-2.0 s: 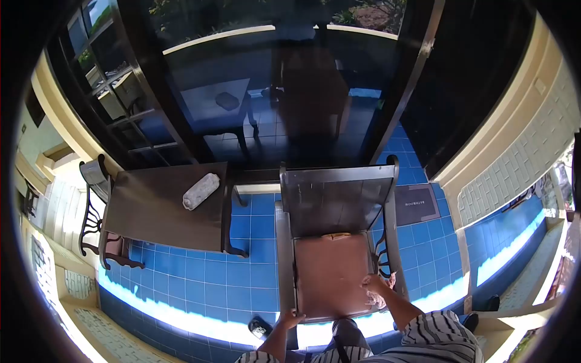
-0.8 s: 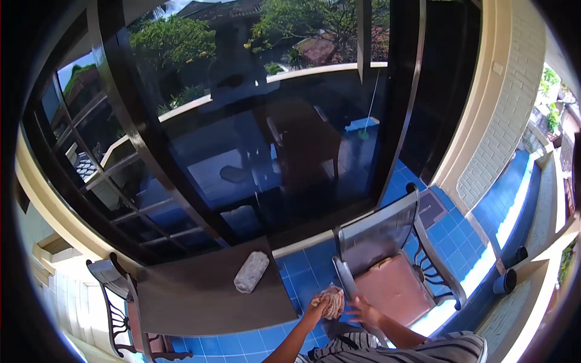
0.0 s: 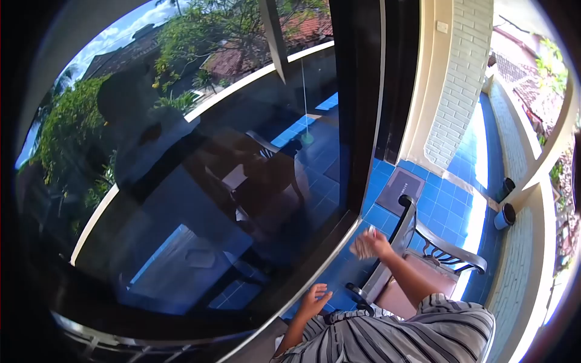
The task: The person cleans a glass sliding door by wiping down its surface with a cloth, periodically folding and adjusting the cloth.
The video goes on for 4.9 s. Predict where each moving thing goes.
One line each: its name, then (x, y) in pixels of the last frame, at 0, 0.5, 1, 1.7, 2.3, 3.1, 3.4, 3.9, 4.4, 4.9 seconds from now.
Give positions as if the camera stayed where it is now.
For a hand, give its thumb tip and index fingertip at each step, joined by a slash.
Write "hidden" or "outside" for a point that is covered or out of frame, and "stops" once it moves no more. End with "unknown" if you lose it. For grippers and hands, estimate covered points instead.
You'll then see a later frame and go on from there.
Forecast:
red and white checkered cloth: (365, 244) (291, 105) (321, 90) (340, 64) (334, 59) (321, 106) (332, 76) (337, 106) (336, 111) (319, 152)
left hand: (331, 293)/(324, 285) (281, 285)/(278, 280) (268, 281)/(268, 277) (276, 257)/(275, 261) (336, 279)/(342, 282) (338, 282)/(342, 284) (339, 281)/(343, 284) (339, 282)/(340, 285) (331, 208)/(329, 208) (345, 165)/(332, 170)
right hand: (363, 234)/(361, 232) (280, 130)/(288, 117) (310, 101)/(317, 98) (338, 75)/(341, 63) (330, 64)/(335, 54) (323, 110)/(324, 103) (335, 83)/(336, 75) (333, 111)/(338, 100) (341, 115)/(339, 109) (336, 153)/(328, 148)

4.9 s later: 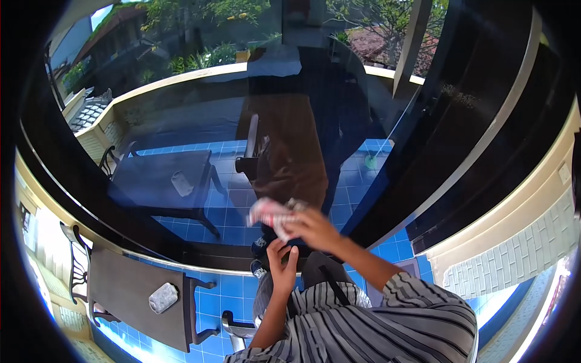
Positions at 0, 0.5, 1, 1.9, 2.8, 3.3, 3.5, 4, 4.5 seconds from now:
red and white checkered cloth: (275, 216) (267, 199) (314, 82) (402, 154) (434, 132) outside (454, 9) (373, 151) hidden
left hand: (295, 251)/(282, 240) (277, 211)/(261, 200) (335, 101)/(328, 77) (395, 177)/(412, 171) (429, 149)/(446, 136) (470, 11)/outside (446, 32)/(469, 7) (376, 129)/(365, 93) outside
right hand: (296, 233)/(288, 222) (388, 203)/(406, 194) (421, 185)/(452, 183) (423, 186)/(455, 184) (424, 191)/(455, 191) (437, 193)/(464, 188) (467, 160)/(482, 143) (376, 125)/(342, 111) unknown

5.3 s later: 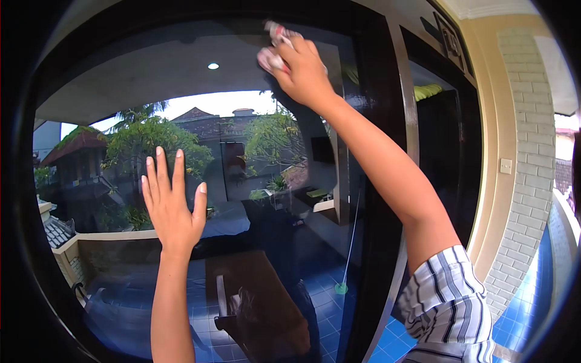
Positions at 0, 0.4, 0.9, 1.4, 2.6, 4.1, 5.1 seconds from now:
red and white checkered cloth: (278, 50) (308, 38) (322, 43) (333, 40) (334, 54) (247, 91) (323, 25)
right hand: (281, 60)/(281, 44) (304, 49)/(307, 38) (319, 57)/(317, 45) (324, 52)/(318, 44) (333, 69)/(321, 55) (257, 114)/(241, 108) (329, 40)/(312, 23)

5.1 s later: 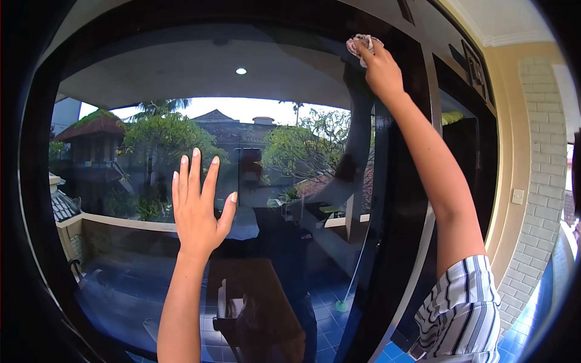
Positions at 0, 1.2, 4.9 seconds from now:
red and white checkered cloth: (365, 48) (302, 114) (368, 236)
right hand: (369, 63)/(355, 45) (301, 136)/(286, 126) (360, 245)/(364, 226)

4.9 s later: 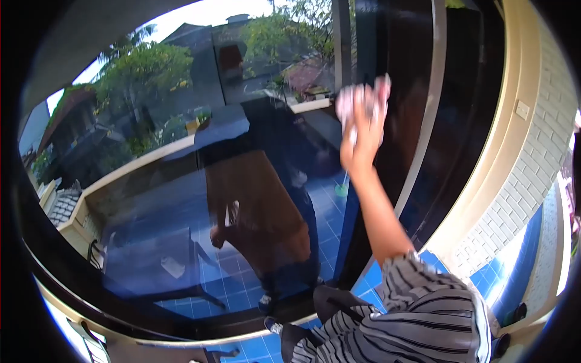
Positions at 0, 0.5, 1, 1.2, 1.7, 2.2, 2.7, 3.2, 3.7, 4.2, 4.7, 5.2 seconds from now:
red and white checkered cloth: (361, 104) (304, 204) (251, 40) (244, 120) (240, 109) (271, 246) (219, 111) (283, 218) (296, 189) (334, 241) (345, 222) (344, 214)
right hand: (351, 117)/(354, 92) (294, 216)/(287, 199) (250, 44)/(235, 30) (243, 129)/(236, 116) (243, 118)/(230, 104) (276, 256)/(273, 253) (221, 126)/(202, 115) (284, 232)/(280, 228) (289, 198)/(281, 188) (338, 237)/(346, 236) (337, 220)/(346, 215) (339, 209)/(348, 206)

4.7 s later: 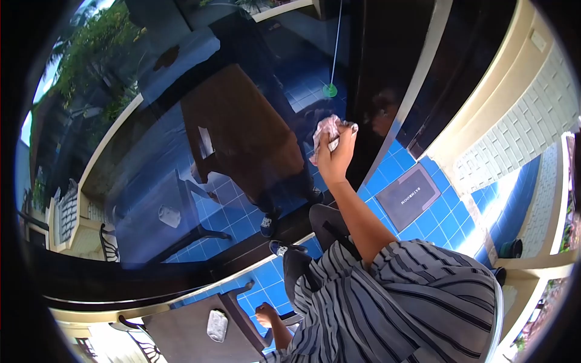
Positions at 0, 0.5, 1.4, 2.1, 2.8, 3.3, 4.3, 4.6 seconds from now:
red and white checkered cloth: (330, 136) (327, 126) (327, 138) (315, 142) (335, 118) (330, 176) (310, 179) (323, 110)
right hand: (319, 134)/(331, 127) (320, 120)/(332, 115) (323, 129)/(332, 129) (322, 123)/(328, 123) (334, 109)/(346, 104) (336, 164)/(340, 168) (328, 165)/(333, 168) (314, 109)/(327, 96)

